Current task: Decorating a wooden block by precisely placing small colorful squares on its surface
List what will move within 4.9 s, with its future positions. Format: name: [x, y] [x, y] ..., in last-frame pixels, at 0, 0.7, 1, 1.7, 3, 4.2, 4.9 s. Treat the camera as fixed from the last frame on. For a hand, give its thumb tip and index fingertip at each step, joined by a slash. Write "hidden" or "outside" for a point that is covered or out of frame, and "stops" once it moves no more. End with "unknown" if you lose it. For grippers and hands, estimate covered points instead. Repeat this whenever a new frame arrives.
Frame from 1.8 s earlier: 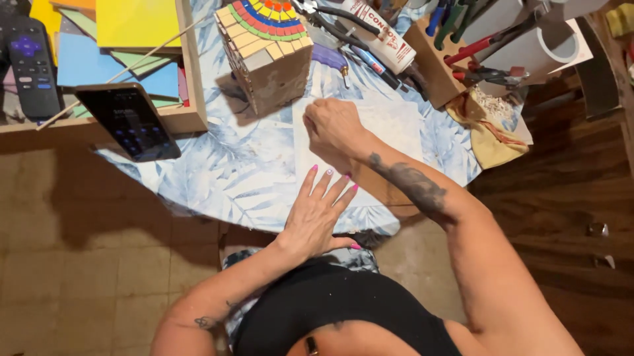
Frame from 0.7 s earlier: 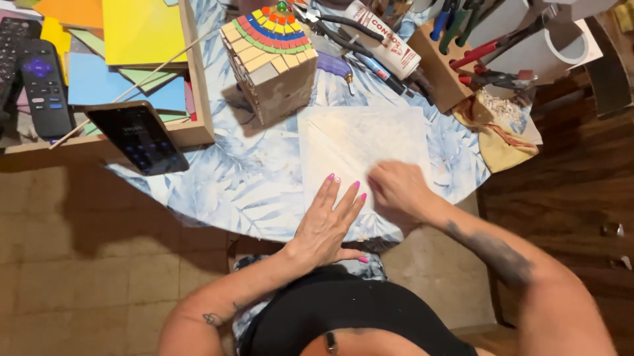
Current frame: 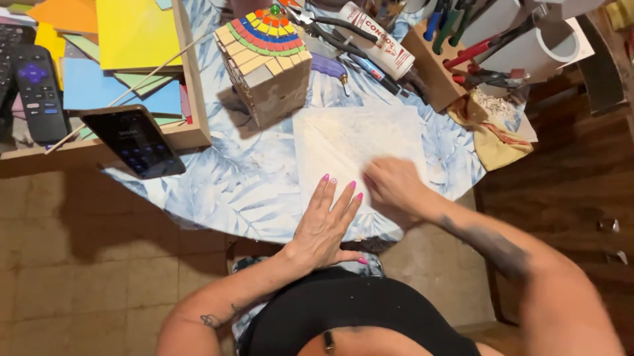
small cream rectangular tile: hidden [394, 191] [385, 185] [374, 186] hidden hidden [379, 190]
left hand: [363, 263]/[361, 197] [382, 222]/[370, 180] [378, 208]/[373, 170] [382, 200]/[366, 190] [365, 255]/[364, 198] [362, 251]/[363, 197] [359, 196]/[357, 169]
right hand: [366, 179]/[373, 178] [400, 185]/[398, 191] [392, 182]/[390, 193] [377, 177]/[376, 187] [321, 136]/[329, 136] [314, 131]/[320, 133] [381, 189]/[381, 200]

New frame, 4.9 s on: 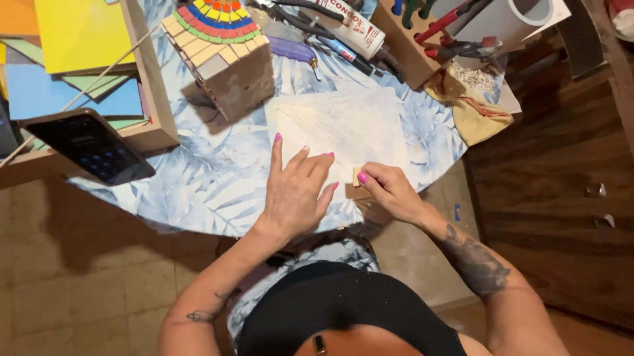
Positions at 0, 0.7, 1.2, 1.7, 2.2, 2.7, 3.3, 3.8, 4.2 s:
small cream rectangular tile: [357, 177] [350, 180] [344, 188] hidden hidden hidden hidden [315, 172] [309, 159]
left hand: [336, 184]/[332, 157] [346, 193]/[349, 168] [340, 191]/[338, 180] [339, 191]/[331, 176] [332, 235]/[321, 188] [335, 239]/[322, 188] [337, 242]/[324, 187] [314, 184]/[316, 161] [301, 173]/[304, 153]
right hand: [359, 175]/[360, 187] [353, 179]/[353, 193] [349, 185]/[354, 195] [337, 181]/[339, 193] [348, 182]/[358, 182] [335, 177]/[342, 175] [335, 176]/[345, 176] [323, 164]/[320, 181] [327, 145]/[309, 171]

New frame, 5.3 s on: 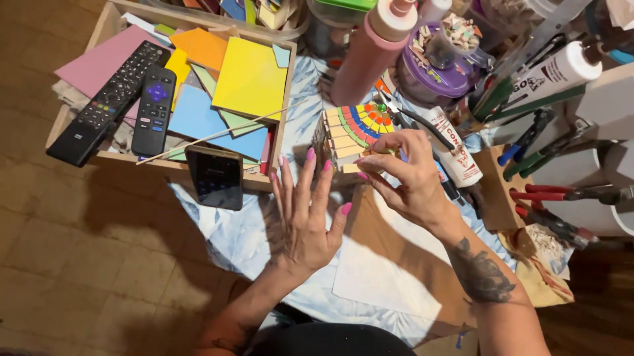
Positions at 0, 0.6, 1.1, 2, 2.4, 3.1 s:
left hand: [345, 201]/[329, 161] [357, 206]/[336, 162] [355, 205]/[331, 162] [356, 206]/[333, 162] [355, 206]/[324, 156] [344, 203]/[315, 156]
right hand: [362, 169]/[363, 162] [356, 165]/[358, 158] [353, 165]/[355, 160] [363, 168]/[371, 148] [364, 150]/[360, 145] [341, 153]/[341, 147]

